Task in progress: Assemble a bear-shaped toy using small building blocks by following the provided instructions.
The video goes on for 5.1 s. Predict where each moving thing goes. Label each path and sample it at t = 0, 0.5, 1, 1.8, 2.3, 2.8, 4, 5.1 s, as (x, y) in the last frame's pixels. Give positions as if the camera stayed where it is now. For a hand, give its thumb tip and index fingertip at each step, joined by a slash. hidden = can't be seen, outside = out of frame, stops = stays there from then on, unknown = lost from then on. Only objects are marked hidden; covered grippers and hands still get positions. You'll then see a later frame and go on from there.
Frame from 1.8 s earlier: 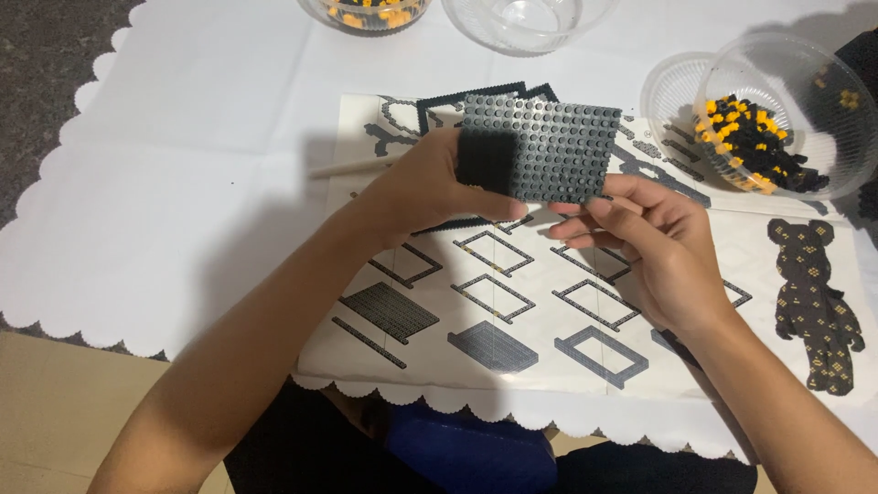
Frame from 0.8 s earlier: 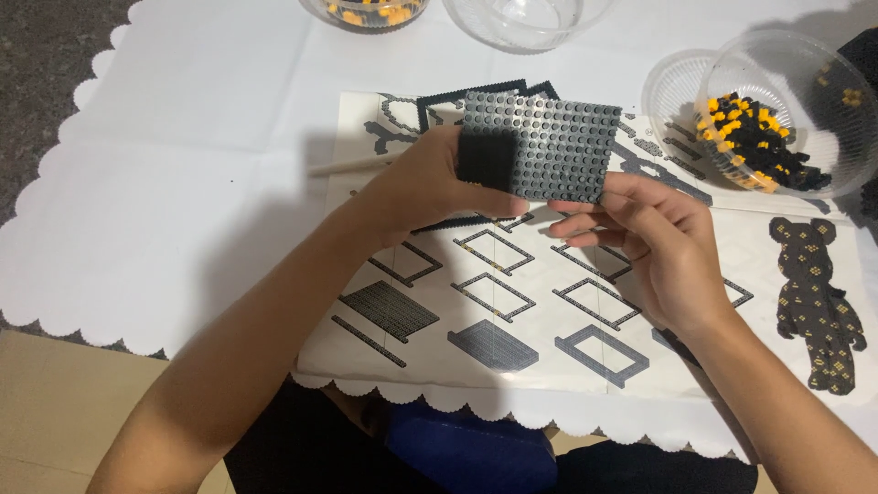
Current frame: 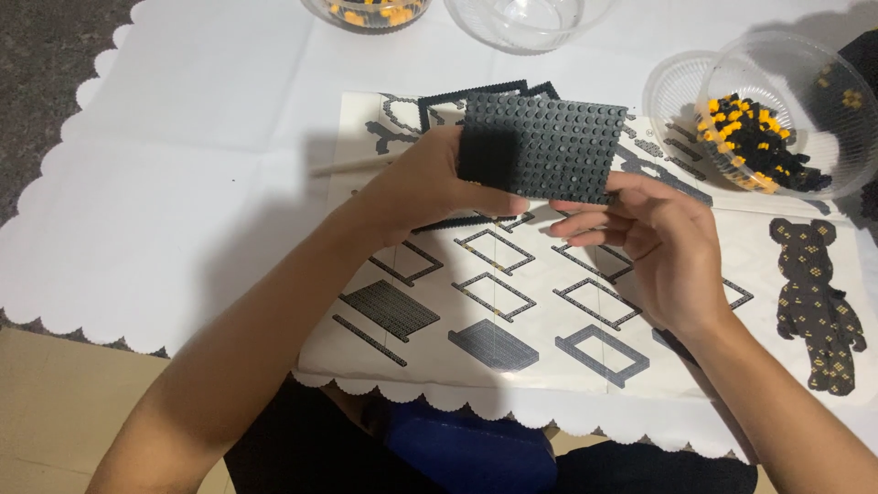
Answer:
black studded block plate: (539, 148) (539, 148) (545, 153) (547, 155) (544, 154) (551, 156) (562, 161) (562, 161)
left hand: (526, 210)/(521, 184) (527, 213)/(522, 186) (530, 217)/(515, 195) (529, 218)/(520, 198) (531, 215)/(527, 202) (538, 229)/(544, 194) (538, 214)/(513, 207) (532, 216)/(523, 192)
right hand: (637, 205)/(604, 185) (606, 204)/(589, 189) (586, 212)/(603, 198) (587, 211)/(608, 197) (587, 211)/(604, 192) (573, 214)/(595, 194) (567, 213)/(593, 200) (571, 215)/(577, 203)

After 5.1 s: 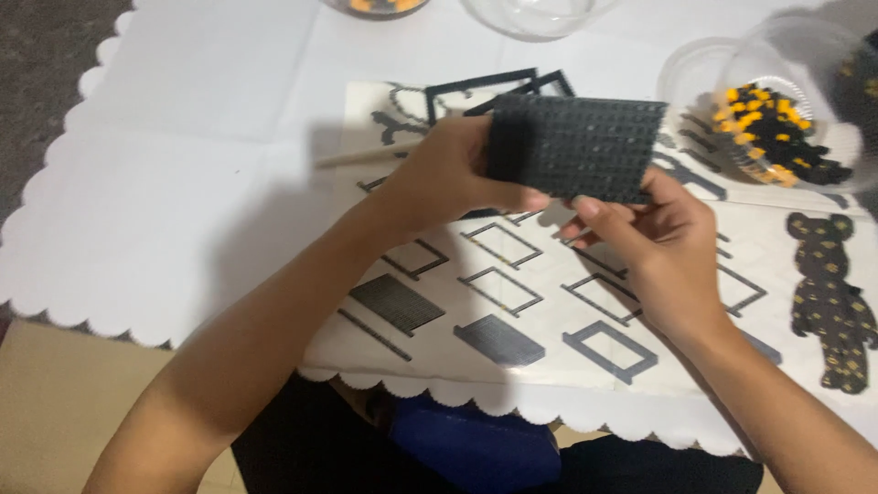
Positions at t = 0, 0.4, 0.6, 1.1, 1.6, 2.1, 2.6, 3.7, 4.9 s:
black studded block plate: (573, 148) (541, 87) (533, 82) (532, 84) (534, 88) (534, 87) (534, 85) (533, 86) (535, 92)
left hand: (541, 206)/(532, 180) (522, 158)/(499, 148) (519, 154)/(491, 145) (519, 153)/(495, 143) stops
right hand: (581, 204)/(587, 193) (834, 86)/(806, 78) (796, 123)/(838, 72) (793, 146)/(750, 87) (792, 149)/(770, 85) (787, 153)/(740, 122) (793, 162)/(768, 86) (782, 156)/(737, 104) (780, 153)/(725, 113)

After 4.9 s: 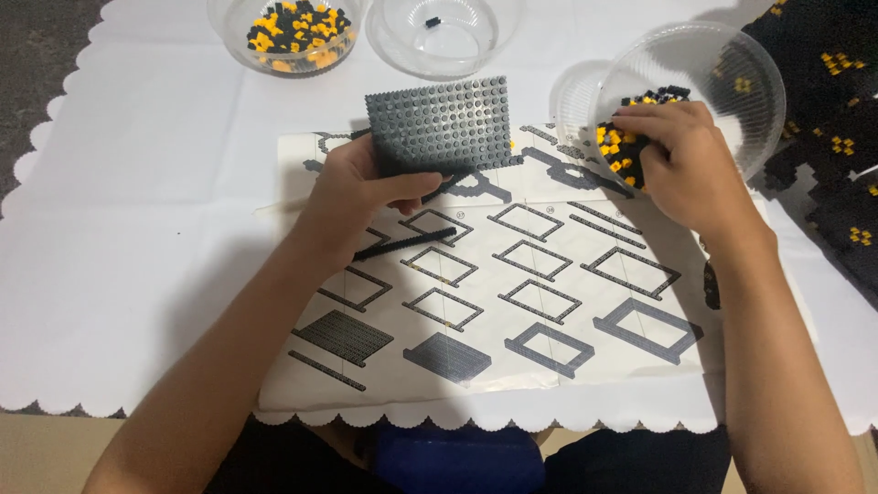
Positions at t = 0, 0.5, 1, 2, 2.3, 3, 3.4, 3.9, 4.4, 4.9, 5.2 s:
black studded block plate: (439, 128) (451, 140) (448, 143) (447, 143) (474, 172) (514, 231) (510, 229) (506, 223) stops
tiny black brick: hidden hidden hidden (629, 107) (543, 165) (487, 214) hidden hidden hidden hidden hidden
left hand: (437, 185)/(419, 175) (446, 196)/(433, 176) (443, 196)/(433, 174) (442, 198)/(432, 176) (459, 224)/(461, 199) (481, 218)/(499, 201) (465, 195)/(477, 187) (462, 191)/(468, 177) (466, 202)/(472, 187) stops
right hand: (663, 150)/(614, 122) (642, 116)/(650, 95) (627, 126)/(605, 112) (632, 112)/(652, 114) (551, 177)/(545, 160) (480, 222)/(483, 201) (493, 225)/(494, 171) (504, 212)/(530, 110) (504, 209)/(515, 128) stops

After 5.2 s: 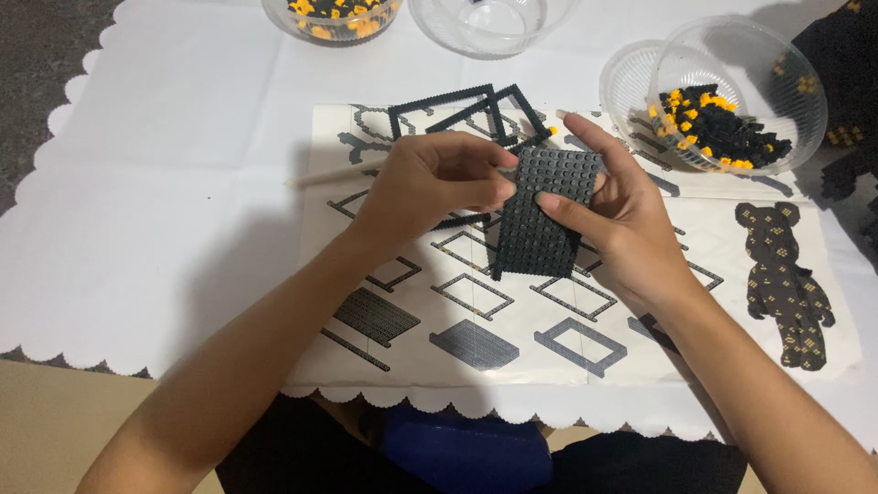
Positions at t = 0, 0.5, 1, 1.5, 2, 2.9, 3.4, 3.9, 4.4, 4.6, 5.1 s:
black studded block plate: (547, 211) (545, 213) (546, 213) (545, 216) (546, 213) (549, 211) (554, 206) (531, 196) (524, 132) (525, 135) (531, 137)
left hand: (509, 191)/(514, 171) (513, 192)/(515, 167) (511, 194)/(507, 170) (509, 196)/(502, 174) (512, 188)/(509, 176) (517, 192)/(505, 164) (507, 176)/(516, 159) (496, 178)/(498, 142) (476, 158)/(486, 118) (482, 164)/(484, 113) (480, 154)/(467, 101)
right hand: (545, 200)/(562, 117) (543, 201)/(560, 117) (540, 203)/(556, 120) (539, 200)/(556, 120) (543, 200)/(560, 120) (552, 205)/(559, 124) (560, 197)/(565, 117) (567, 197)/(547, 139) (585, 178)/(581, 156) (587, 177)/(577, 154) (586, 178)/(589, 155)

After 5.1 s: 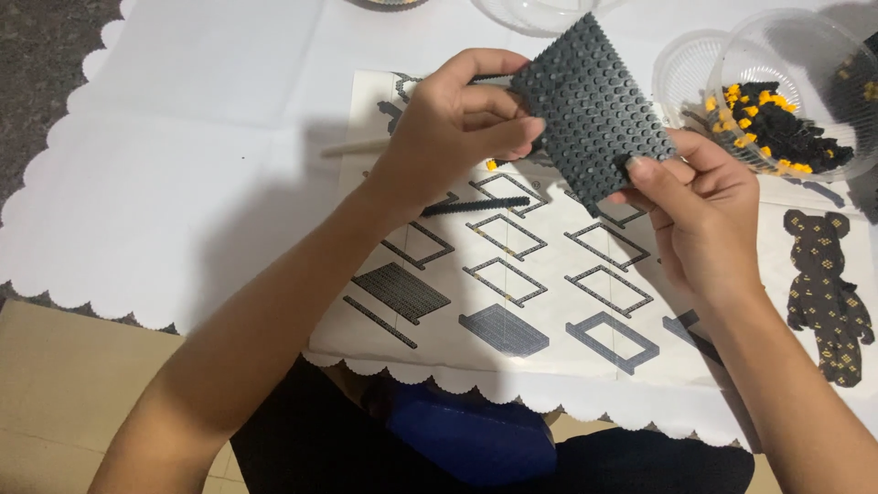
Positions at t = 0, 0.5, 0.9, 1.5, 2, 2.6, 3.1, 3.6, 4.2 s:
black studded block plate: (594, 114) (540, 190) (515, 257) (501, 244) stops
small white toy hammer: (357, 147) (386, 133) (409, 123) (581, 295) (573, 277) (572, 281) (545, 293) (516, 286) (485, 292)
left hand: (538, 127)/(526, 72) (488, 180)/(487, 108) (389, 127)/(388, 132) (510, 299)/(568, 279) (505, 289)/(553, 260) (486, 295)/(549, 263) (472, 306)/(529, 279) (436, 302)/(498, 270) (406, 312)/(478, 277)
right hand: (638, 164)/(643, 141) (579, 240)/(567, 185) (561, 256)/(539, 217) (591, 300)/(545, 194) (580, 277)/(547, 204) stops

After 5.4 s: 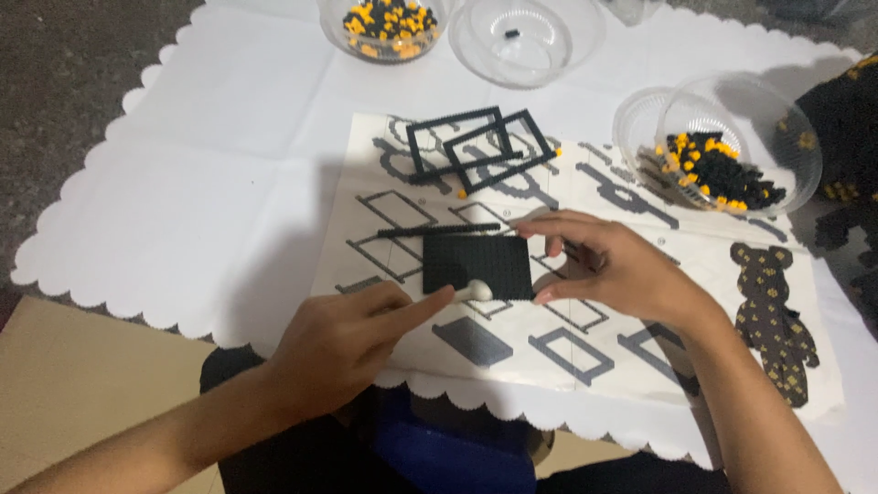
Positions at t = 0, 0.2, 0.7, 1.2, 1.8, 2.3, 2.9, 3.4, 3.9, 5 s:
black studded block plate: (476, 268) (476, 268) (476, 268) (476, 268) (476, 268) (476, 268) (476, 268) (476, 268) (492, 252) (485, 228)
small white toy hammer: (444, 298) (434, 281) (438, 290) (456, 290) (503, 274) (463, 255) (475, 238) (385, 176) (378, 132) (352, 138)
left hand: (392, 321)/(446, 291) (383, 305)/(434, 267) (388, 311)/(448, 281) (417, 315)/(468, 281) (465, 290)/(514, 256) (433, 270)/(472, 251) (445, 257)/(483, 230) (372, 202)/(395, 168) (388, 123)/(381, 118) (475, 218)/(488, 196)
right hand: (538, 302)/(512, 234) (539, 301)/(513, 233) (540, 300)/(514, 230) (539, 299)/(515, 232) (538, 299)/(513, 232) (529, 302)/(513, 232) (531, 299)/(515, 232) (537, 297)/(519, 231) (549, 283)/(525, 201) (540, 259)/(522, 196)

